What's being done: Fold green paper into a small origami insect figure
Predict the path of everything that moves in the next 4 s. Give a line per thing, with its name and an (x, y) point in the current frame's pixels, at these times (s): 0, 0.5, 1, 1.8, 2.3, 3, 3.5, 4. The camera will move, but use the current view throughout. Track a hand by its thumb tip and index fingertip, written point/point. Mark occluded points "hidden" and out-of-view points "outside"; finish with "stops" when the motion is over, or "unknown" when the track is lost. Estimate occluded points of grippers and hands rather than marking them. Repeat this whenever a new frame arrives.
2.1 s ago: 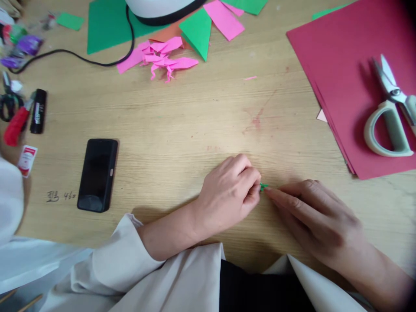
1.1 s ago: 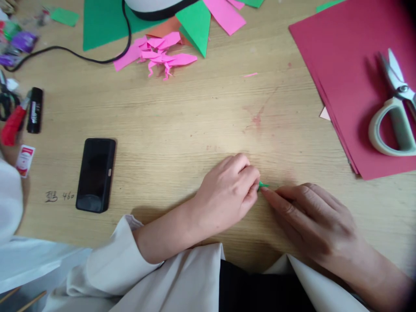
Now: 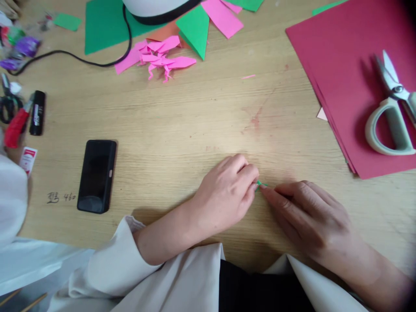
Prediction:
small folded green origami paper: (259, 184) (258, 184) (257, 183) (256, 184) (255, 184) (256, 186) (253, 187) (243, 194)
left hand: (253, 182)/(253, 186) (250, 182)/(252, 185) (252, 181)/(255, 180) (253, 181)/(256, 180) (249, 182)/(256, 181) (247, 183)/(257, 180) (250, 189)/(254, 186) (247, 198)/(245, 197)
right hand: (277, 208)/(264, 194) (277, 207)/(264, 193) (278, 208)/(265, 196) (282, 210)/(264, 196) (278, 209)/(261, 194) (278, 206)/(268, 197) (284, 195)/(273, 186) (286, 190)/(275, 186)

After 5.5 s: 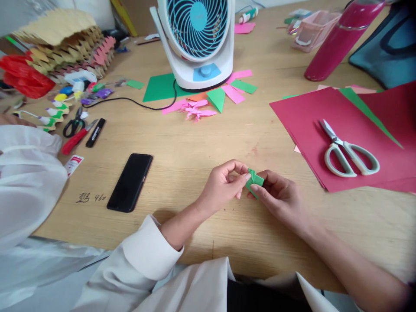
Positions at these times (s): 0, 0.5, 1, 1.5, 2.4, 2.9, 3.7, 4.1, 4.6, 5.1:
small folded green origami paper: (254, 180) (254, 184) (254, 185) (255, 184) (254, 182) (254, 182) (250, 184) (249, 189) (247, 190) (246, 192)
left hand: (252, 176)/(247, 177) (255, 179)/(249, 179) (254, 181)/(249, 182) (259, 183)/(250, 182) (258, 181)/(249, 180) (257, 181)/(250, 182) (244, 186)/(243, 183) (245, 189)/(246, 185) (242, 189)/(246, 188) (239, 187)/(243, 190)
right hand: (249, 188)/(253, 190) (257, 180)/(254, 192) (250, 185)/(252, 191) (249, 185)/(253, 191) (248, 188)/(253, 191) (252, 188)/(256, 192) (259, 187)/(254, 184) (255, 190)/(253, 185) stops

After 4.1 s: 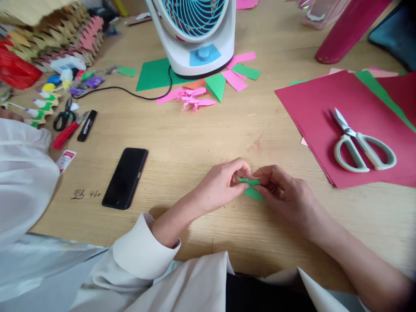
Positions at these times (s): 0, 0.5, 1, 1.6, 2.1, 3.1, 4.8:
left hand: (246, 185)/(248, 182) (242, 185)/(247, 184) (239, 183)/(244, 187) (239, 183)/(241, 187) (238, 182)/(239, 186) (237, 181)/(236, 185) (232, 195)/(240, 186)
right hand: (257, 186)/(255, 181) (254, 189)/(252, 188) (255, 189)/(250, 190) (252, 188)/(248, 190) (250, 188)/(248, 190) (259, 200)/(243, 189) (261, 200)/(248, 195)

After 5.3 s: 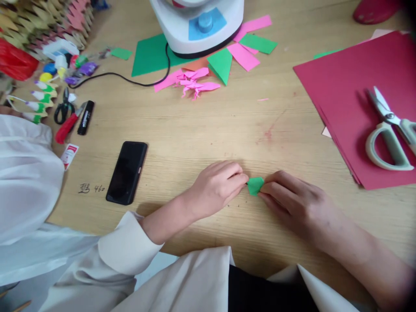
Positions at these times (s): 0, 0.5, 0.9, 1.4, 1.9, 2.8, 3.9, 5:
small folded green origami paper: (255, 185) (256, 184) (267, 182) (278, 176) (276, 178) (274, 180) (271, 173) (270, 172)
left hand: (245, 182)/(245, 184) (248, 178)/(248, 181) (259, 177)/(262, 180) (278, 175)/(269, 177) (278, 175)/(270, 177) (285, 174)/(268, 180) (283, 179)/(262, 174) (281, 175)/(255, 178)
right hand: (266, 196)/(263, 199) (264, 192)/(260, 193) (267, 185)/(266, 180) (272, 181)/(275, 187) (269, 183)/(272, 189) (265, 185)/(271, 192) (262, 183)/(269, 192) (264, 183)/(271, 197)

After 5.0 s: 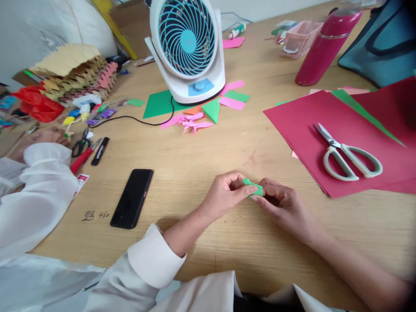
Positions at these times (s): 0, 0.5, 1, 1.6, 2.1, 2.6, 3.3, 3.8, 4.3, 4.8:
small folded green origami paper: (254, 188) (252, 191) (253, 186) (254, 184) (252, 180) (251, 185) (250, 190) (251, 192) stops
left hand: (261, 189)/(244, 193) (257, 183)/(244, 196) (253, 184)/(250, 185) (242, 184)/(249, 185) (250, 183)/(245, 169) (250, 193)/(252, 178) (252, 189)/(253, 186) (243, 193)/(254, 183) (248, 192)/(251, 188) (252, 187)/(247, 188)
right hand: (250, 197)/(259, 209) (249, 200)/(260, 213) (260, 194)/(254, 197) (261, 190)/(256, 182) (260, 190)/(263, 181) (256, 195)/(255, 183) (254, 199)/(256, 196) (260, 188)/(257, 187) (263, 184)/(257, 188) (260, 186)/(257, 190)

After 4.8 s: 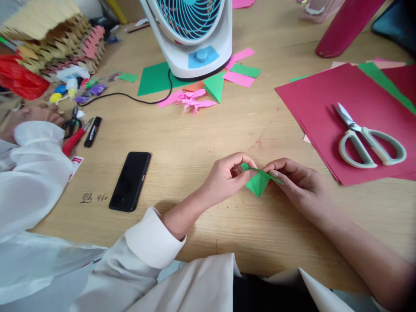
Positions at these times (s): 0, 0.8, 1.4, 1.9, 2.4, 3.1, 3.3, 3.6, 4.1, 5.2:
small folded green origami paper: (259, 179) (259, 181) (257, 189) (256, 187) (255, 184) (253, 174) stops
left hand: (260, 172)/(253, 173) (261, 175)/(258, 176) (264, 183)/(258, 184) (263, 183)/(255, 184) (259, 178)/(248, 175) (251, 176)/(254, 161) (251, 177)/(259, 163) (251, 178)/(266, 170) (247, 176)/(257, 164) (253, 178)/(260, 166)
right hand: (269, 170)/(264, 175) (264, 182)/(261, 188) (263, 189)/(261, 193) (261, 190)/(262, 194) (271, 186)/(267, 176) (274, 171)/(263, 171) (268, 178)/(260, 174) (271, 179)/(262, 180) (280, 175)/(267, 167) (278, 176)/(270, 178)

